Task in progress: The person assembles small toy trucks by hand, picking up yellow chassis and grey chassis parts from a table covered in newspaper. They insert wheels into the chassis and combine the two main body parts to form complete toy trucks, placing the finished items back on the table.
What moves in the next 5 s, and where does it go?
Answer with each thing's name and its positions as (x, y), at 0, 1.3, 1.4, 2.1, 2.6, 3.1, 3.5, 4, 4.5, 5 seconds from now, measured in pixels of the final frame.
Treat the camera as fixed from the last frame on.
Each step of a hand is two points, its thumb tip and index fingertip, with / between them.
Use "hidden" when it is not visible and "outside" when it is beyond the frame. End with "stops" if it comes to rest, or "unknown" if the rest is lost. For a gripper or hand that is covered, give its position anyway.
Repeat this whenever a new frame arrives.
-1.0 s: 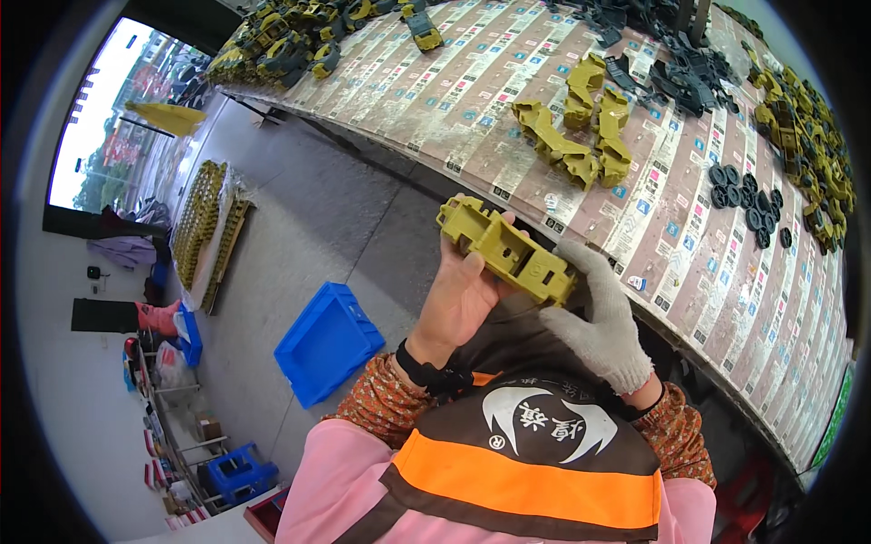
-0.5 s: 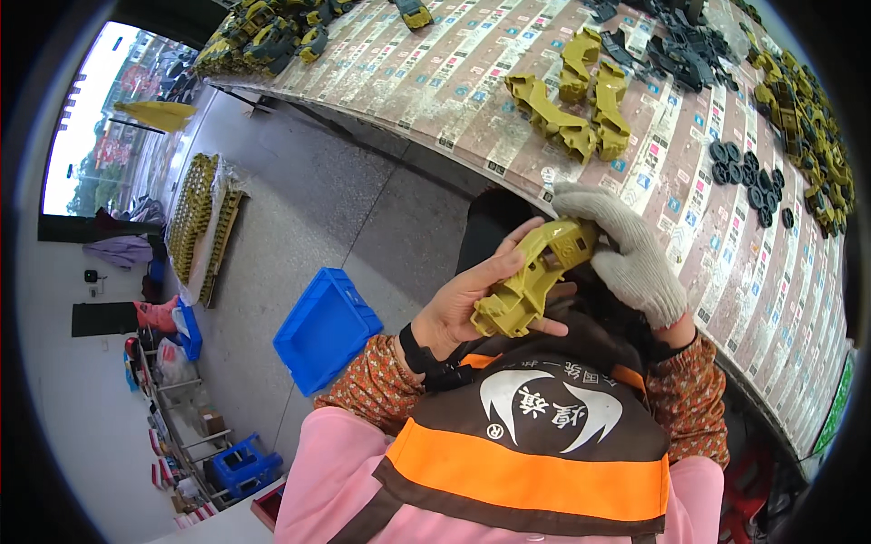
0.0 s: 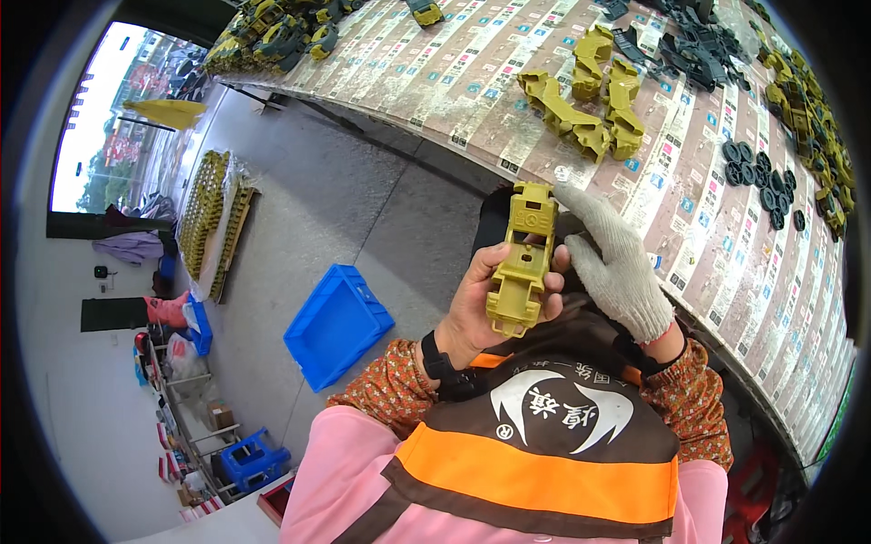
yellow toy truck chassis: (523, 258) (518, 254) (518, 255) (513, 252) (508, 248) (520, 249) (529, 243) (537, 233) (542, 225) (557, 226)
grey toy truck body part: hidden hidden hidden hidden hidden hidden hidden (708, 62) (735, 87) (681, 172)
left hand: (504, 243)/(552, 233) (506, 249)/(535, 232) (505, 249)/(534, 231) (499, 246)/(528, 226) (487, 240)/(529, 217) (500, 249)/(538, 226) (518, 245)/(542, 218) (529, 240)/(545, 211) (534, 234)/(549, 205) (551, 231)/(569, 205)
right hand: (580, 240)/(565, 192) (585, 263)/(573, 234) (585, 263)/(572, 235) (569, 276)/(556, 254) (569, 279)/(556, 256) (611, 257)/(604, 241) (724, 174)/(719, 161) (707, 94)/(707, 88) (751, 103)/(748, 114) (719, 185)/(727, 181)

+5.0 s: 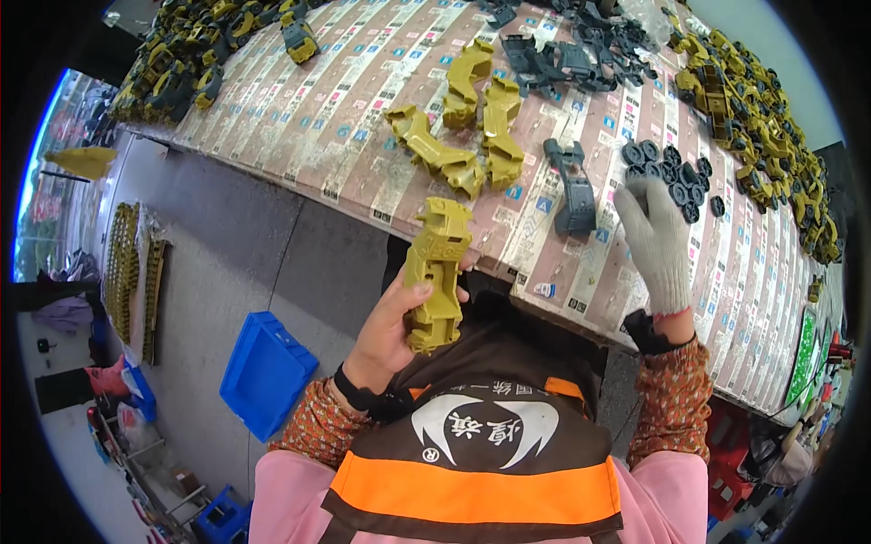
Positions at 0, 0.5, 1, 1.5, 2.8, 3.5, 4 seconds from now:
yellow toy truck chassis: (437, 275) (448, 282) (445, 291) (457, 315) (466, 333) (462, 344) (444, 320)
grey toy truck body part: (573, 188) (572, 214) (480, 283) (467, 295) (477, 312) (477, 306) (471, 311)
left hand: (428, 286)/(450, 247) (433, 287)/(463, 254) (429, 279)/(466, 265) (440, 282)/(481, 282) (458, 289)/(493, 294) (451, 284)/(488, 294) (452, 297)/(484, 277)
right hand: (617, 197)/(629, 188) (600, 226)/(584, 195) (499, 314)/(522, 244) (486, 311)/(498, 242) (494, 320)/(495, 276) (497, 300)/(487, 282) (489, 343)/(490, 297)

